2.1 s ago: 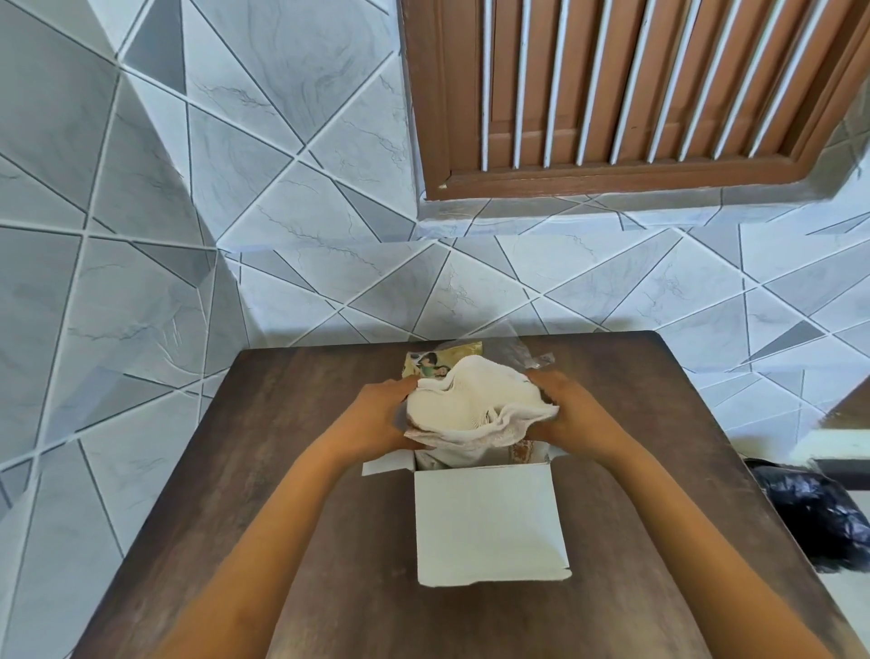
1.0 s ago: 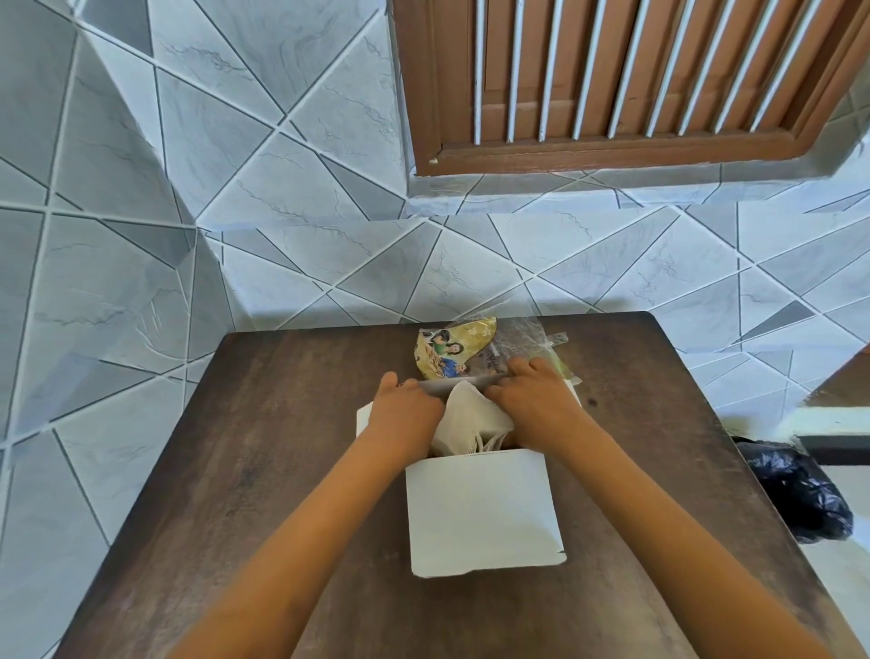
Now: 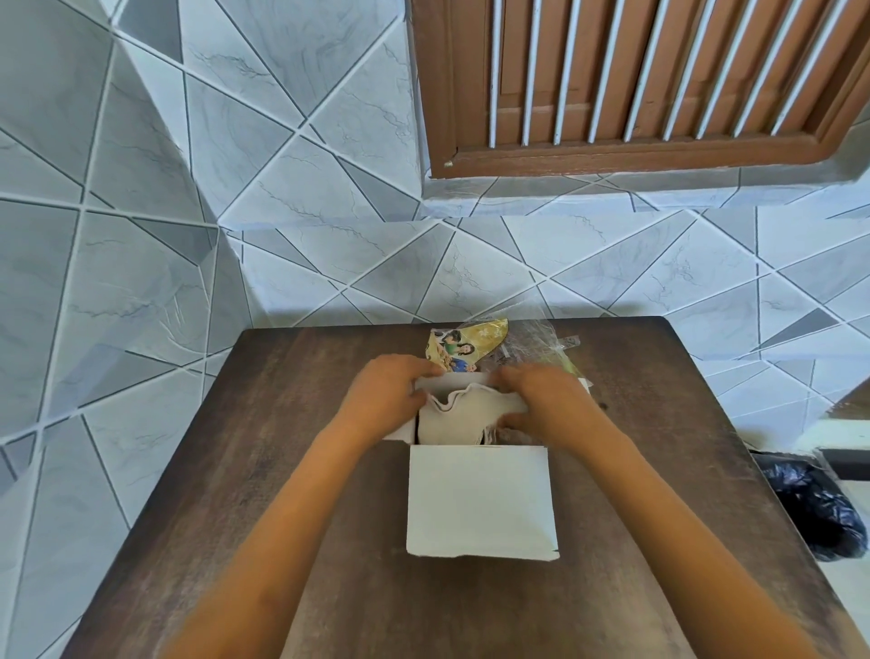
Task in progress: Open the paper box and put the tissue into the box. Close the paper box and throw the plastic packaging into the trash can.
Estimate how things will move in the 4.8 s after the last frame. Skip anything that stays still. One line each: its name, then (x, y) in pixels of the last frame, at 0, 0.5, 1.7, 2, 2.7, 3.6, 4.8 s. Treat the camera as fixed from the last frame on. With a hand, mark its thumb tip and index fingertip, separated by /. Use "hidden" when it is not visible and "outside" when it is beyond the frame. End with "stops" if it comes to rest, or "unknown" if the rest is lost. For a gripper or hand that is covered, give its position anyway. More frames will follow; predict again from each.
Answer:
white tissue bundle: (465, 414) (472, 441) (472, 441) (472, 441) hidden hidden hidden
black paper box with white inside: (478, 446) (477, 443) (472, 441) (437, 436) (427, 442) (443, 473) (446, 474)
left hand: (424, 387)/(442, 366) (396, 386)/(380, 368) (425, 416)/(412, 391) (435, 476)/(415, 446) (389, 430)/(376, 392) (393, 494)/(410, 445) (396, 493)/(399, 446)
right hand: (495, 418)/(487, 376) (525, 398)/(552, 365) (510, 413)/(507, 375) (499, 434)/(489, 403) (471, 507)/(492, 442) (515, 480)/(571, 440) (522, 458)/(517, 451)

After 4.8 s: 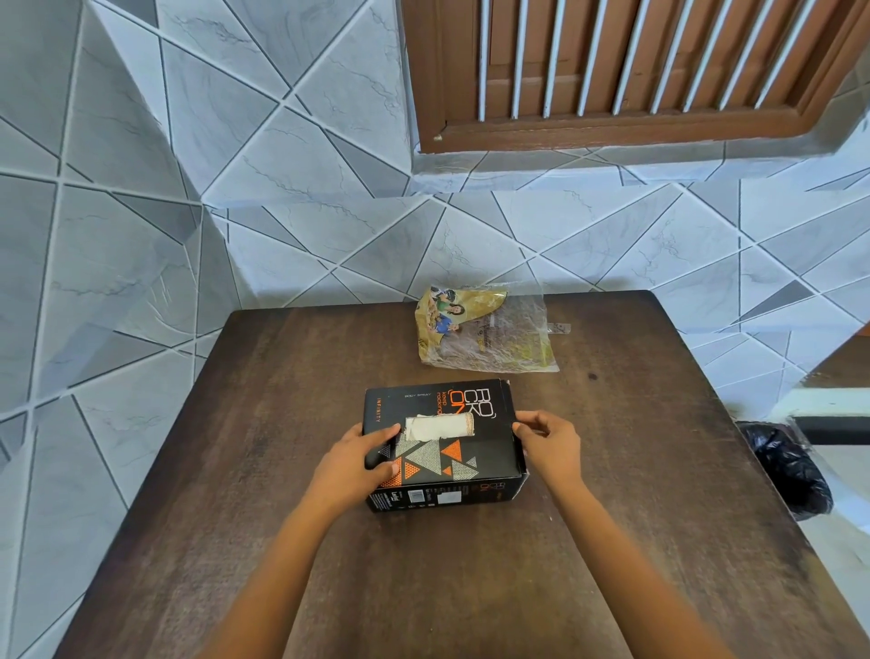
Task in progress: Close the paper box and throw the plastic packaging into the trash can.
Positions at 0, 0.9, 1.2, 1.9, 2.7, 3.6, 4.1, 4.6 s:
black paper box with white inside: (443, 443) (408, 431) (376, 412) (359, 330) (349, 318) stops
clear and yellow plastic packaging: (485, 327) (485, 327) (485, 327) (485, 327) (482, 326) (459, 418) (420, 544) (458, 518)
left hand: (396, 462)/(397, 418) (367, 464)/(358, 405) (327, 444)/(316, 391) (307, 338)/(311, 309) (459, 340)/(453, 314) (447, 445)/(458, 428) (365, 527)/(398, 541) (430, 516)/(450, 482)
right hand: (517, 425)/(511, 419) (442, 440)/(460, 400) (400, 442)/(425, 377) (392, 331)/(402, 299) (515, 359)/(528, 335) (459, 481)/(450, 442) (412, 579)/(441, 453) (454, 534)/(464, 505)

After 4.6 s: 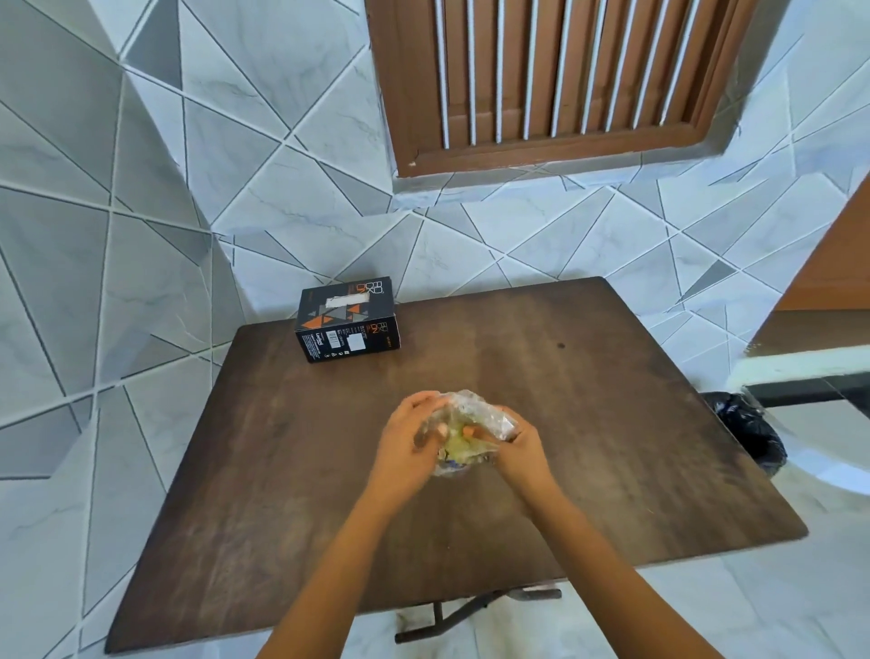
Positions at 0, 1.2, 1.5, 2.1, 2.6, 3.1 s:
clear and yellow plastic packaging: (462, 431) (561, 395) (598, 384) (846, 350) (862, 346) (813, 367)
left hand: (441, 427)/(453, 400) (562, 396)/(555, 367) (590, 387)/(586, 363) (820, 357)/(822, 340) (834, 356)/(840, 344) (802, 376)/(804, 372)
right hand: (461, 436)/(466, 417) (573, 404)/(575, 392) (609, 393)/(611, 380) (865, 369)/(853, 349) outside/(868, 345) (830, 383)/(814, 373)

